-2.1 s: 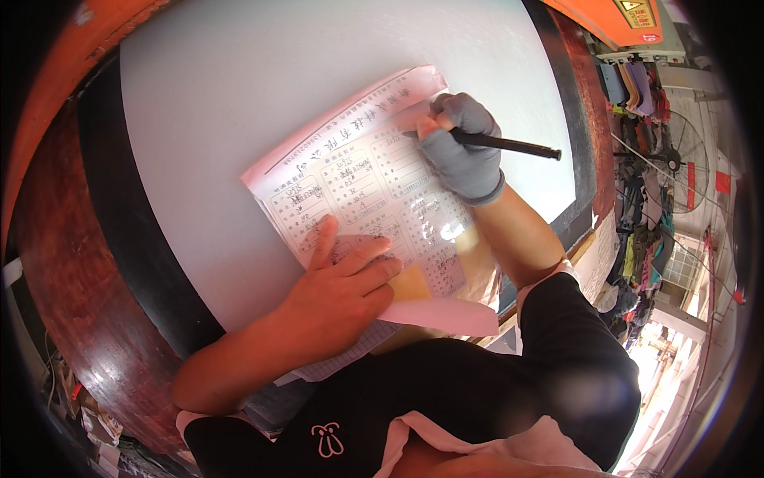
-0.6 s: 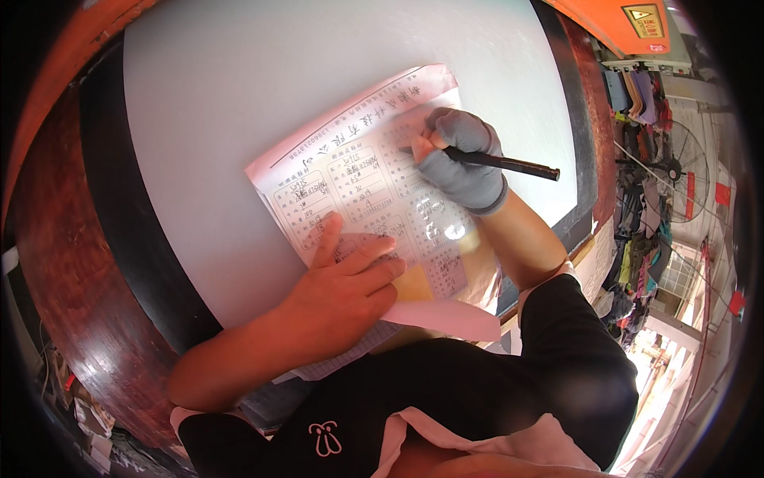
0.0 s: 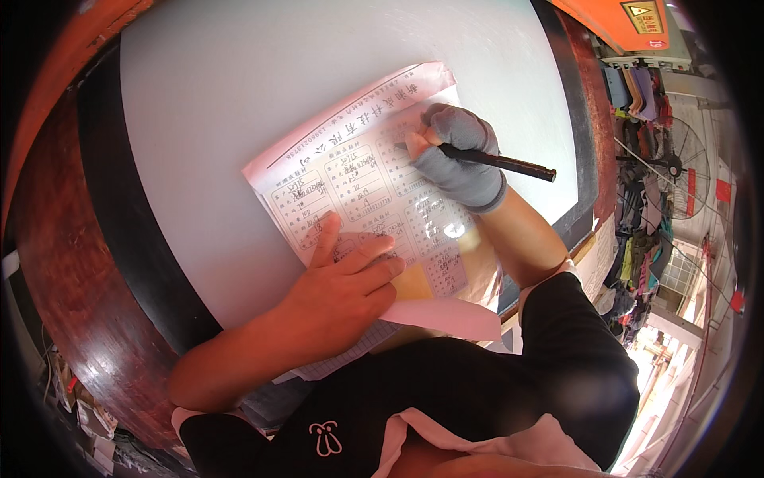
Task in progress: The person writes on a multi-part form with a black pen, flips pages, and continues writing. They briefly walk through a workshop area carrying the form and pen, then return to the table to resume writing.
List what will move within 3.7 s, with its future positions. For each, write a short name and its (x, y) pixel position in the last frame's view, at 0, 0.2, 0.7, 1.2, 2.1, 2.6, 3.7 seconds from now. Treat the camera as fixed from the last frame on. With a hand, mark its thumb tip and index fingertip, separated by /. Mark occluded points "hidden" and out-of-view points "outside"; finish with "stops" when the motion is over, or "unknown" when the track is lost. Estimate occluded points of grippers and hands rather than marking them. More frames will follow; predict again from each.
black pen: (477, 157) (481, 155) (482, 155) (483, 156) (484, 153) (485, 152) (496, 136)
right hand: (410, 151)/(435, 153) (409, 148)/(438, 151) (414, 148)/(434, 148) (412, 150)/(435, 150) (416, 150)/(428, 147) (415, 148)/(432, 146) (432, 126)/(459, 133)

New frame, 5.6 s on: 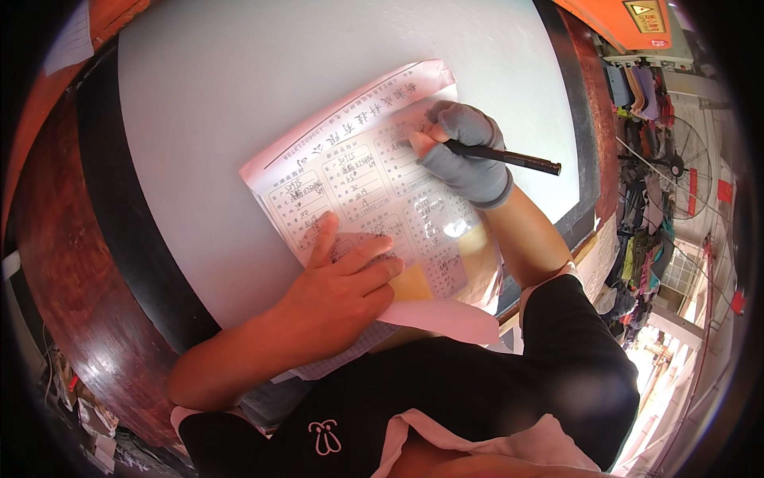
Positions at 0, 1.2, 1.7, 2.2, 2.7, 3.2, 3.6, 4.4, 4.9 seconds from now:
black pen: (483, 152) (489, 149) (488, 149) (488, 150) (489, 151) (490, 150) (490, 151) (512, 115) (496, 145)
right hand: (416, 147)/(442, 148) (422, 141)/(444, 145) (421, 143)/(443, 145) (420, 144)/(443, 146) (417, 141)/(446, 147) (419, 135)/(449, 146) (421, 135)/(450, 145) (461, 98)/(472, 101) (431, 138)/(460, 143)

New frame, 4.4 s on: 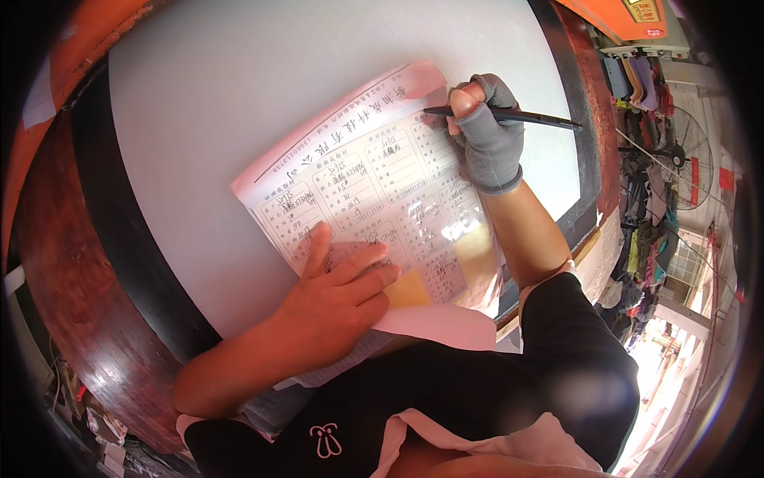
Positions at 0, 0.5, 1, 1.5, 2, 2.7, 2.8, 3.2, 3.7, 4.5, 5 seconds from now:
black pen: (505, 115) (490, 146) (486, 151) (488, 151) (488, 148) (489, 150) (489, 149) (493, 148) (492, 149) stops
right hand: (452, 99)/(463, 102) (423, 142)/(453, 145) (416, 143)/(446, 146) (416, 142)/(443, 147) (420, 144)/(445, 147) (420, 143)/(444, 145) (420, 144)/(444, 146) (422, 143)/(446, 145) (425, 141)/(446, 146) (421, 148)/(445, 151) (421, 148)/(448, 151)

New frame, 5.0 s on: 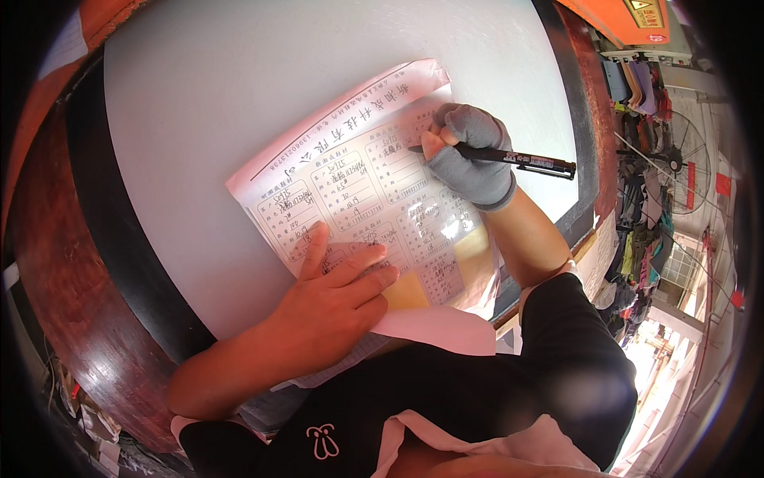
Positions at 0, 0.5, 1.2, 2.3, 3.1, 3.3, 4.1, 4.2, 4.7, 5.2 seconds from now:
right hand: (422, 147)/(450, 151) (422, 144)/(448, 148) (422, 143)/(450, 149) (422, 151)/(440, 152) (423, 151)/(433, 151) (423, 152)/(435, 153) (423, 150)/(443, 151) stops

